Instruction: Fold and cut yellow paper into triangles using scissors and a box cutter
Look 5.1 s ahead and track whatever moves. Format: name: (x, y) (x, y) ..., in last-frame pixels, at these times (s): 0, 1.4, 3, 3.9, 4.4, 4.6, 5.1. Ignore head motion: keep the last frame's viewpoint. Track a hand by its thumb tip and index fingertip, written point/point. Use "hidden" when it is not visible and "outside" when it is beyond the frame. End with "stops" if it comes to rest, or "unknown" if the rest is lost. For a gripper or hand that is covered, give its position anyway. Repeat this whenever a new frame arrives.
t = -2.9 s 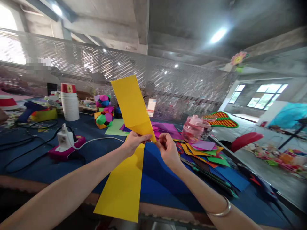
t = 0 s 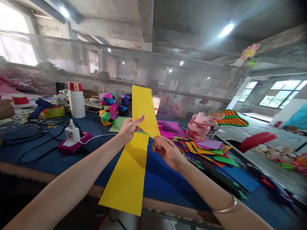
folded yellow paper strip: (144, 111) (135, 147) (135, 151) (136, 146) (138, 146) stops
left hand: (146, 115)/(144, 120) (149, 167)/(148, 163) unknown
right hand: (158, 136)/(163, 148) (154, 155)/(160, 159) (158, 156)/(162, 163) (156, 166)/(158, 153) (171, 167)/(172, 156) (178, 162)/(176, 165) (160, 180)/(164, 172)

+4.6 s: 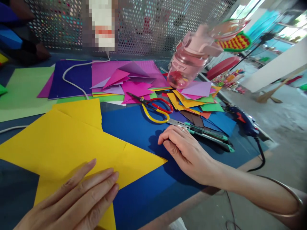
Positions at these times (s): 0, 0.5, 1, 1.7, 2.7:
folded yellow paper strip: (79, 147) (82, 148) (85, 145) (87, 143) (82, 142)
right hand: (164, 144)/(160, 146) (140, 201)/(143, 172) (130, 197)/(144, 182) (142, 189)/(152, 184) (140, 170)/(148, 172)

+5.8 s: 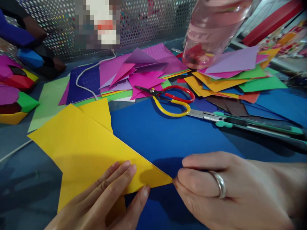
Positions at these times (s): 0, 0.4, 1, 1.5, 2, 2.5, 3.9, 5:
folded yellow paper strip: (94, 147) (90, 151) (62, 154) (63, 153) (65, 151) (68, 149) (67, 148) (65, 150)
red and yellow handled scissors: (165, 98) (165, 98) (165, 98) (161, 96) hidden outside hidden (201, 170)
left hand: (120, 200)/(145, 191) (125, 204)/(152, 183) (103, 168)/(124, 168) (111, 174)/(123, 164) (104, 170)/(122, 150) (99, 162)/(122, 136) (100, 160)/(121, 139) (98, 161)/(119, 134)

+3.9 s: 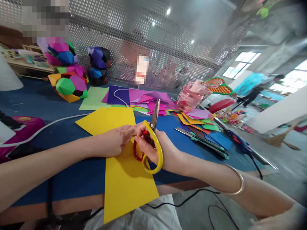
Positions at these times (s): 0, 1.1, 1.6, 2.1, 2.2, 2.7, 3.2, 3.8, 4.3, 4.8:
folded yellow paper strip: (110, 126) (115, 125) (117, 124) (127, 134) (131, 132) (149, 96) (132, 101) (134, 100) (134, 89) (138, 89)
red and yellow handled scissors: (151, 137) (187, 132) (172, 132) (196, 135) stops
left hand: (125, 140)/(142, 131) (127, 138)/(147, 125) (127, 139)/(149, 128) (129, 136)/(147, 124) (129, 133)/(145, 122) (131, 114)/(126, 115) (133, 120)/(130, 120) (133, 121)/(135, 115) (132, 117)/(136, 113) (135, 124)/(137, 117)
right hand: (137, 140)/(139, 140) (172, 131)/(176, 133) (172, 132)/(168, 127) (141, 146)/(142, 132) (140, 148)/(138, 130) (154, 110)/(151, 105) (161, 113)/(158, 106) (155, 122)/(148, 120) (149, 119)/(147, 119) (148, 120)/(149, 115)

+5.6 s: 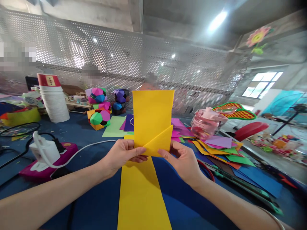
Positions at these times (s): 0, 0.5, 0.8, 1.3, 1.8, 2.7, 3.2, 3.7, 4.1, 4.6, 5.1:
folded yellow paper strip: (153, 123) (151, 129) (151, 129) (149, 129) (149, 139) (147, 158) (146, 158) (145, 161) (145, 162) (141, 158) (141, 159)
red and yellow handled scissors: (207, 170) (207, 170) (207, 170) (207, 170) (207, 170) (207, 170) (207, 170) (194, 165) (194, 166) (147, 175) (151, 170)
left hand: (150, 148)/(147, 151) (150, 152)/(146, 153) (151, 153)/(147, 153) (152, 154)/(148, 155) (154, 162)/(147, 167) (142, 151)/(146, 143) (150, 179)/(154, 175) (153, 182)/(161, 163) (153, 181)/(160, 162) (149, 180)/(159, 161) (148, 175)/(155, 166)
right hand: (159, 150)/(159, 148) (157, 151)/(158, 150) (157, 152)/(159, 152) (156, 153)/(157, 153) (154, 159)/(158, 160) (157, 172)/(164, 173) (157, 174)/(164, 168) (182, 158)/(181, 154) (195, 170)/(189, 155) (145, 168)/(147, 162) (149, 174)/(148, 166)

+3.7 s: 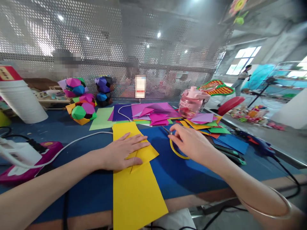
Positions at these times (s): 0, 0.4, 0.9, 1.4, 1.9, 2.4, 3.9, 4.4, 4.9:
red and yellow handled scissors: (177, 141) (178, 142) (120, 153) (130, 150) (157, 137) (136, 147) (111, 159) (97, 166) (107, 159)
left hand: (144, 162)/(151, 145) (144, 161)/(150, 144) (141, 161)/(149, 144) (139, 158)/(146, 149) (142, 157)/(150, 144) (142, 157)/(148, 147) (134, 161)/(148, 147) (134, 163)/(148, 149) (137, 163)/(148, 147)
right hand: (169, 138)/(169, 134) (182, 146)/(177, 134) (133, 152)/(135, 146) (138, 156)/(137, 149) (159, 144)/(157, 138) (143, 149)/(148, 141) (124, 166)/(130, 160) (113, 175)/(121, 167) (125, 162)/(128, 157)

